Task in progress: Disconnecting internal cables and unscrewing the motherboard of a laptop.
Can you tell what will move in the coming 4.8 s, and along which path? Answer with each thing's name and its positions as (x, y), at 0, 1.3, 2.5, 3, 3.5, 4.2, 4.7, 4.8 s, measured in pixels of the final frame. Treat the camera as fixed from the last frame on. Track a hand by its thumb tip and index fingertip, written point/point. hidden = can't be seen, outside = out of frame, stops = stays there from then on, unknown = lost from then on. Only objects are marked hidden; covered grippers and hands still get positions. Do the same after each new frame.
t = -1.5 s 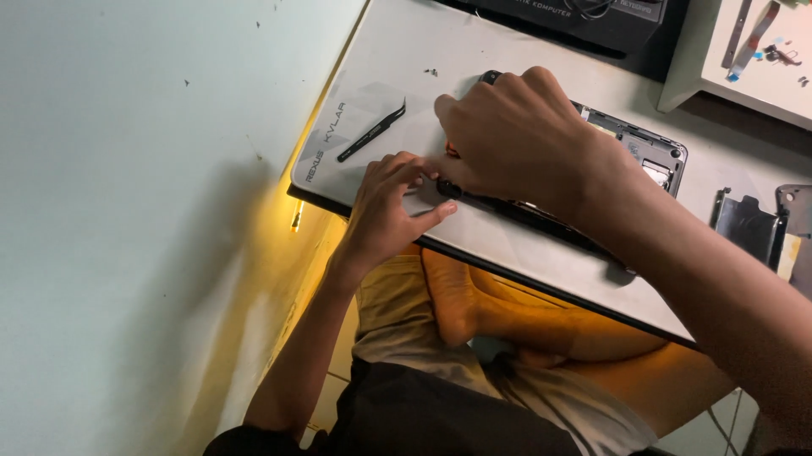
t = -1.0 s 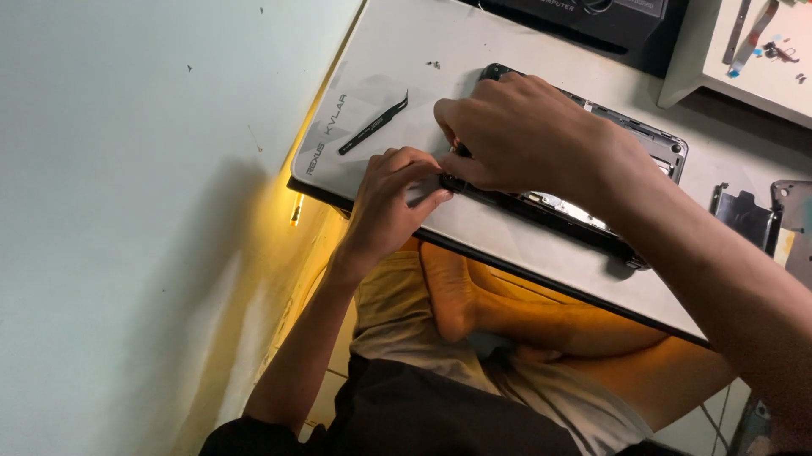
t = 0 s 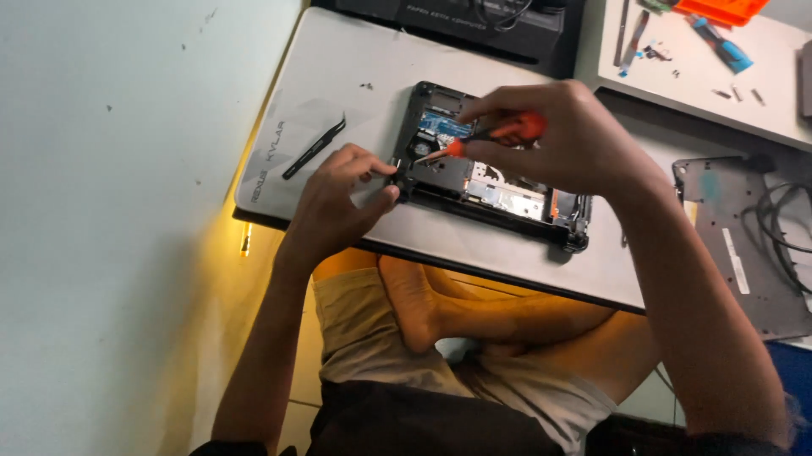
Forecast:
black laptop with open underside: (495, 168) (513, 187) (538, 178) stops
orange and black screwdriver: (485, 138) (489, 94) (517, 56) (543, 64) (546, 77) (553, 77) (554, 84) (556, 84)
left hand: (395, 193)/(397, 170) (532, 307)/(514, 233) (360, 82)/(361, 77) (352, 84)/(358, 74) (356, 92)/(366, 87) (517, 33)/(522, 34) (521, 69)/(526, 67) (521, 74)/(526, 71)
right hand: (473, 163)/(469, 124) (479, 108)/(477, 78) (495, 60)/(504, 63) (522, 71)/(537, 68) (529, 81)/(545, 77) (532, 85)/(544, 70) (526, 85)/(537, 74) (526, 84)/(537, 76)

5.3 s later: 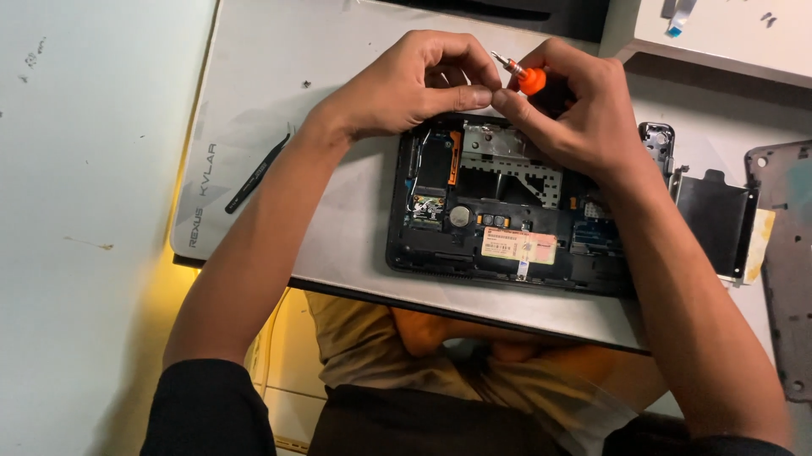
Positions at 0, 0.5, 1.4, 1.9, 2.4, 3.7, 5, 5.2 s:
black laptop with open underside: (527, 206) (527, 206) (527, 206) (527, 206) (527, 206) (527, 206) (516, 219) (509, 217)
orange and black screwdriver: (533, 82) (534, 77) (526, 68) (527, 77) (536, 76) (460, 69) hidden hidden
left hand: (490, 106)/(495, 93) (489, 93)/(495, 78) (474, 42)/(486, 26) (469, 35)/(479, 22) (470, 40)/(475, 24) (400, 123)/(411, 113) (395, 107)/(395, 85) (400, 113)/(410, 82)
right hand: (499, 100)/(523, 92) (499, 93)/(519, 91) (515, 86)/(513, 62) (507, 91)/(511, 50) (546, 105)/(560, 72) (449, 90)/(445, 53) (383, 49)/(411, 38) (367, 46)/(415, 37)

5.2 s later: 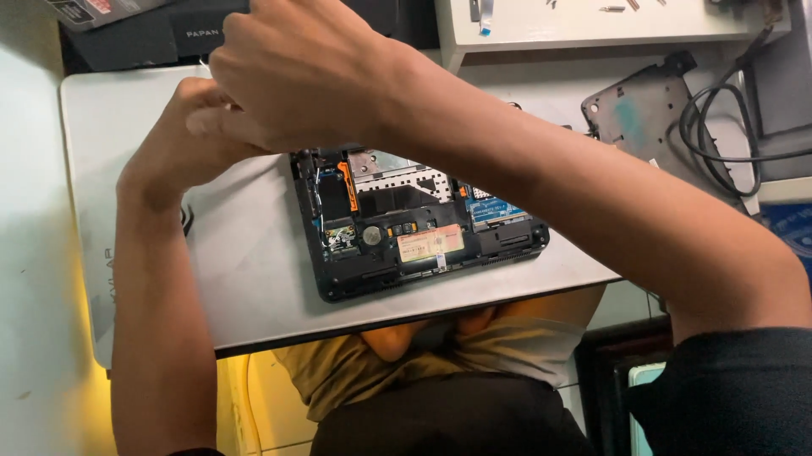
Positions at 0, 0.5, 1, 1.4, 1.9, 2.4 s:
left hand: (282, 150)/(280, 120) (289, 158)/(289, 130) (291, 153)/(293, 134) (291, 151)/(283, 131) (287, 149)/(282, 127) (271, 144)/(276, 131)
right hand: (217, 102)/(261, 80) (249, 111)/(275, 80) (203, 109)/(287, 75) (222, 123)/(284, 78) (227, 91)/(289, 77) (236, 119)/(288, 69)

